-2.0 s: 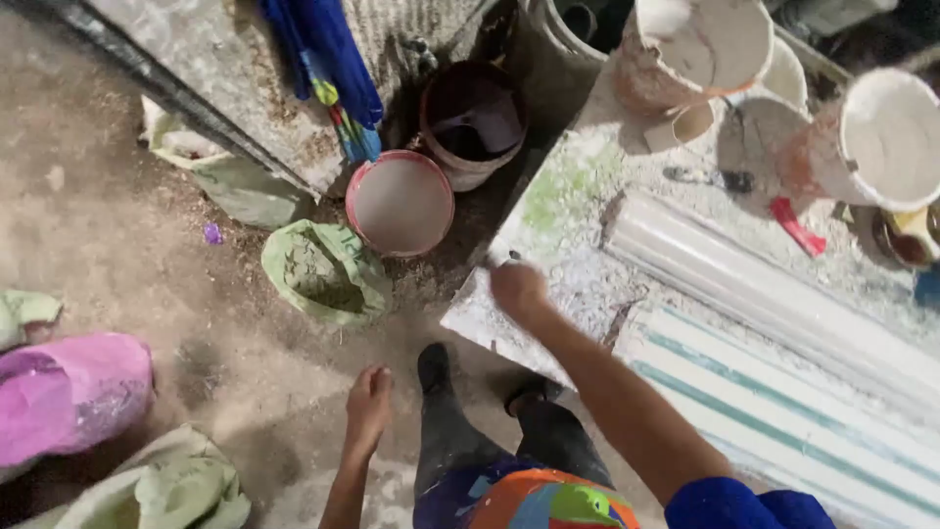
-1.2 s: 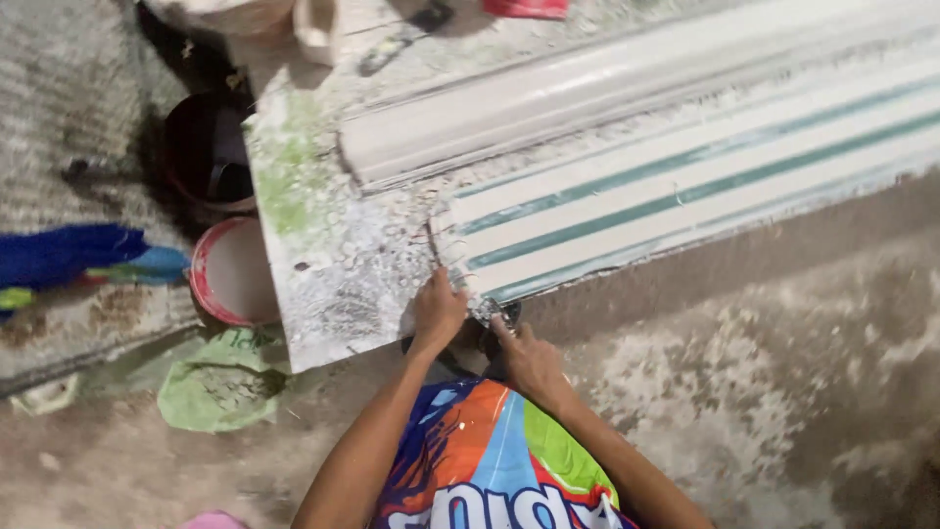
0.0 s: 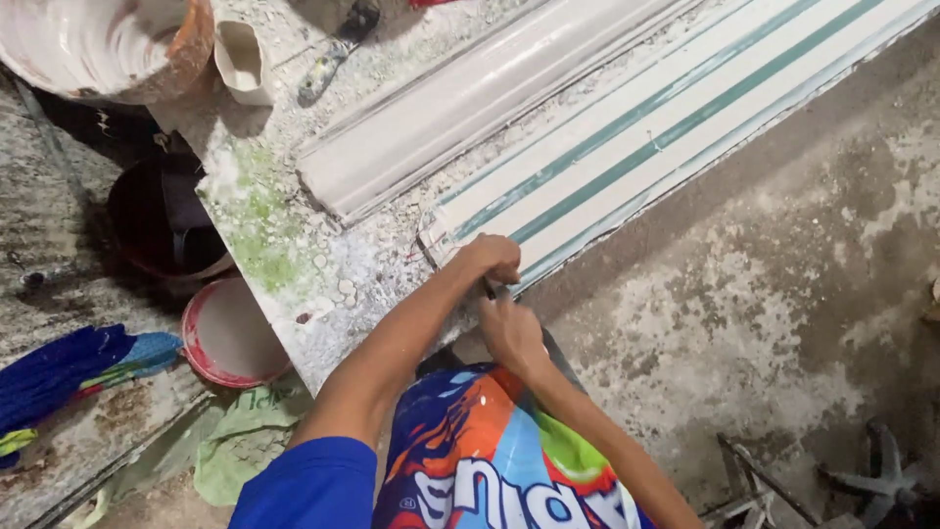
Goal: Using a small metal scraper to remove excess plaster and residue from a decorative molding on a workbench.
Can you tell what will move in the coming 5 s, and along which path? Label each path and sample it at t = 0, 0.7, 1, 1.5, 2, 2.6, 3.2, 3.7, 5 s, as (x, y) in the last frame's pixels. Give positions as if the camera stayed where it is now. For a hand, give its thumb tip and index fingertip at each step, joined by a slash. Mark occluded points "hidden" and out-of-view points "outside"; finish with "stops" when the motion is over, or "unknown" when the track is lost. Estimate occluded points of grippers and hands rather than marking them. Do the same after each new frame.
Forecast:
small metal scraper: (489, 289) (480, 285) (479, 289) (460, 252) (461, 248) (452, 249) (444, 241) (446, 241) (429, 233)
left hand: (515, 283)/(503, 279) (453, 258)/(442, 272) (488, 233)/(474, 241) (487, 237)/(472, 241) (464, 211)/(463, 221) (454, 199)/(440, 219) (467, 207)/(455, 217) (464, 212)/(457, 219) (464, 212)/(464, 217)
right hand: (486, 312)/(483, 305) (491, 318)/(485, 289) (490, 322)/(476, 293) (466, 277)/(458, 265) (474, 287)/(463, 256) (473, 284)/(455, 251) (456, 283)/(445, 248) (454, 269)/(446, 250) (443, 264)/(420, 239)

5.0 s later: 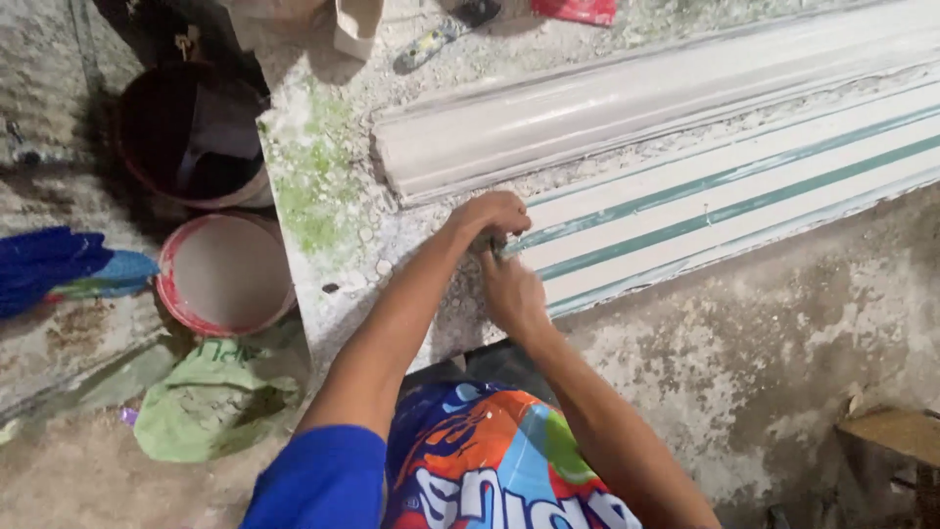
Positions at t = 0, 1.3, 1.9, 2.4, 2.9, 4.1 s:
small metal scraper: (492, 244) (491, 329) (479, 257) (471, 255) (461, 283) (540, 169)
left hand: (522, 231)/(518, 236) (514, 242)/(508, 246) (513, 237)/(507, 241) (512, 239)/(506, 247) (508, 234)/(492, 239) (477, 260)/(479, 266)
right hand: (498, 279)/(480, 247) (501, 342)/(496, 326) (472, 267)/(473, 261) (463, 281)/(456, 254) (466, 322)/(460, 287) (562, 184)/(563, 168)

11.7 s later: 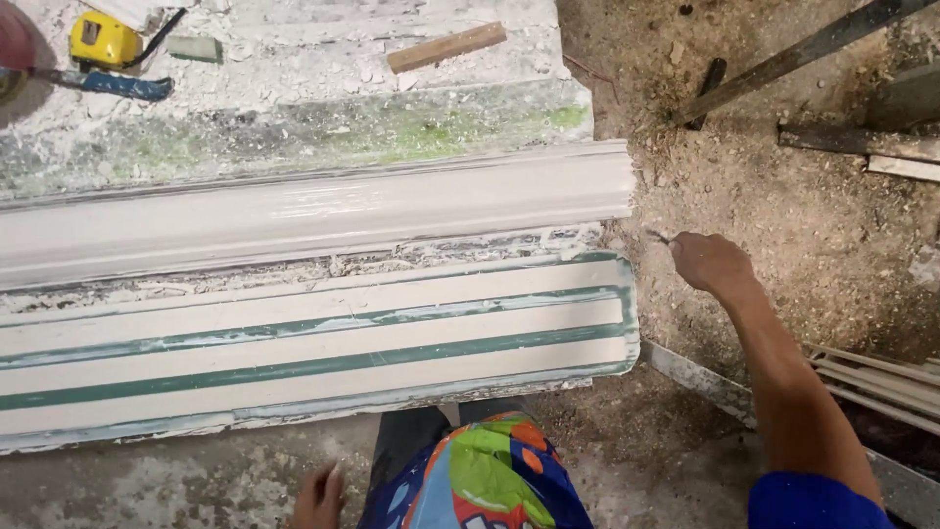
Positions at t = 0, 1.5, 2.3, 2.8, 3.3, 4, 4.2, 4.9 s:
small metal scraper: (661, 238) (657, 312) (682, 302) (667, 340) (620, 358) (663, 262) (581, 280) (660, 299)
left hand: (345, 453)/(342, 442) (335, 411)/(329, 407) (320, 413)/(317, 416) (302, 434)/(296, 437) (287, 424)/(288, 426) (311, 400)/(318, 410) (325, 403)/(330, 403) (328, 406)/(332, 412)
right hand: (676, 239)/(683, 265) (675, 330)/(661, 324) (662, 324)/(655, 335) (674, 358)/(653, 353) (628, 371)/(628, 354) (666, 294)/(657, 294) (595, 281)/(602, 300) (638, 315)/(637, 337)

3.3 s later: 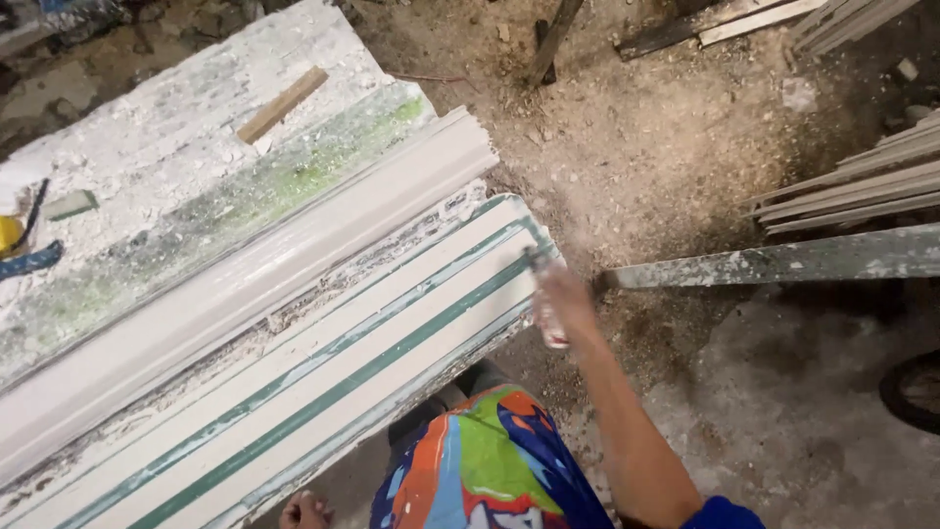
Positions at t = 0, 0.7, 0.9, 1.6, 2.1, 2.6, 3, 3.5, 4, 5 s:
small metal scraper: (539, 272) (538, 183) (472, 227) (554, 214) (559, 235) (501, 247) (454, 257) (589, 266) (477, 248) (334, 307)
left hand: (306, 495)/(310, 498) (318, 461)/(328, 467) (332, 458)/(337, 456) (331, 455)/(335, 457) (333, 474)/(339, 473) (327, 491)/(339, 484) (332, 503)/(338, 507) (337, 496)/(344, 494) (295, 481)/(290, 477) outside
right hand: (549, 278)/(545, 266) (552, 206)/(551, 212) (482, 221)/(497, 234) (546, 236)/(556, 254) (554, 245)/(573, 252) (574, 225)/(577, 222) (476, 254)/(486, 280) (580, 257)/(580, 262) (488, 285)/(480, 248) (358, 309)/(341, 296)

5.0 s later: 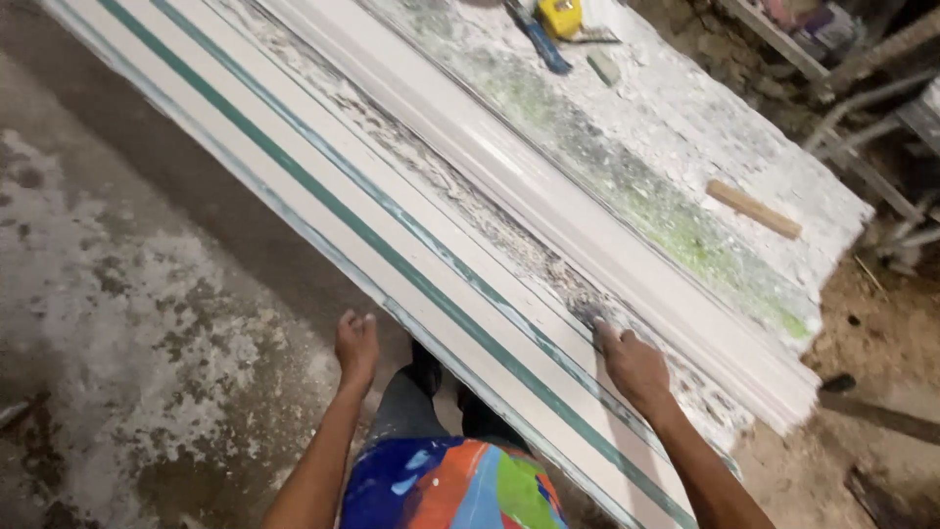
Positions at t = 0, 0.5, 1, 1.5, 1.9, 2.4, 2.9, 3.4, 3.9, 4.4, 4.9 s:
small metal scraper: (593, 319) (594, 320) (607, 339) (619, 356) (572, 294) (522, 255) (420, 173) (344, 112) (266, 38) outside outside
long green-and-white striped plaster mold: (345, 220) (345, 220) (277, 140) (305, 178) (337, 223) (345, 217) (343, 187) (376, 190) (347, 161) stops
left hand: (366, 315)/(351, 312) (299, 221)/(305, 231) (299, 225)/(310, 232) (325, 267)/(324, 277) (339, 270)/(329, 296) (342, 270)/(334, 290) (300, 240)/(302, 264) (260, 184)/(265, 216) (255, 184)/(272, 223) (42, 38)/(82, 81) outside

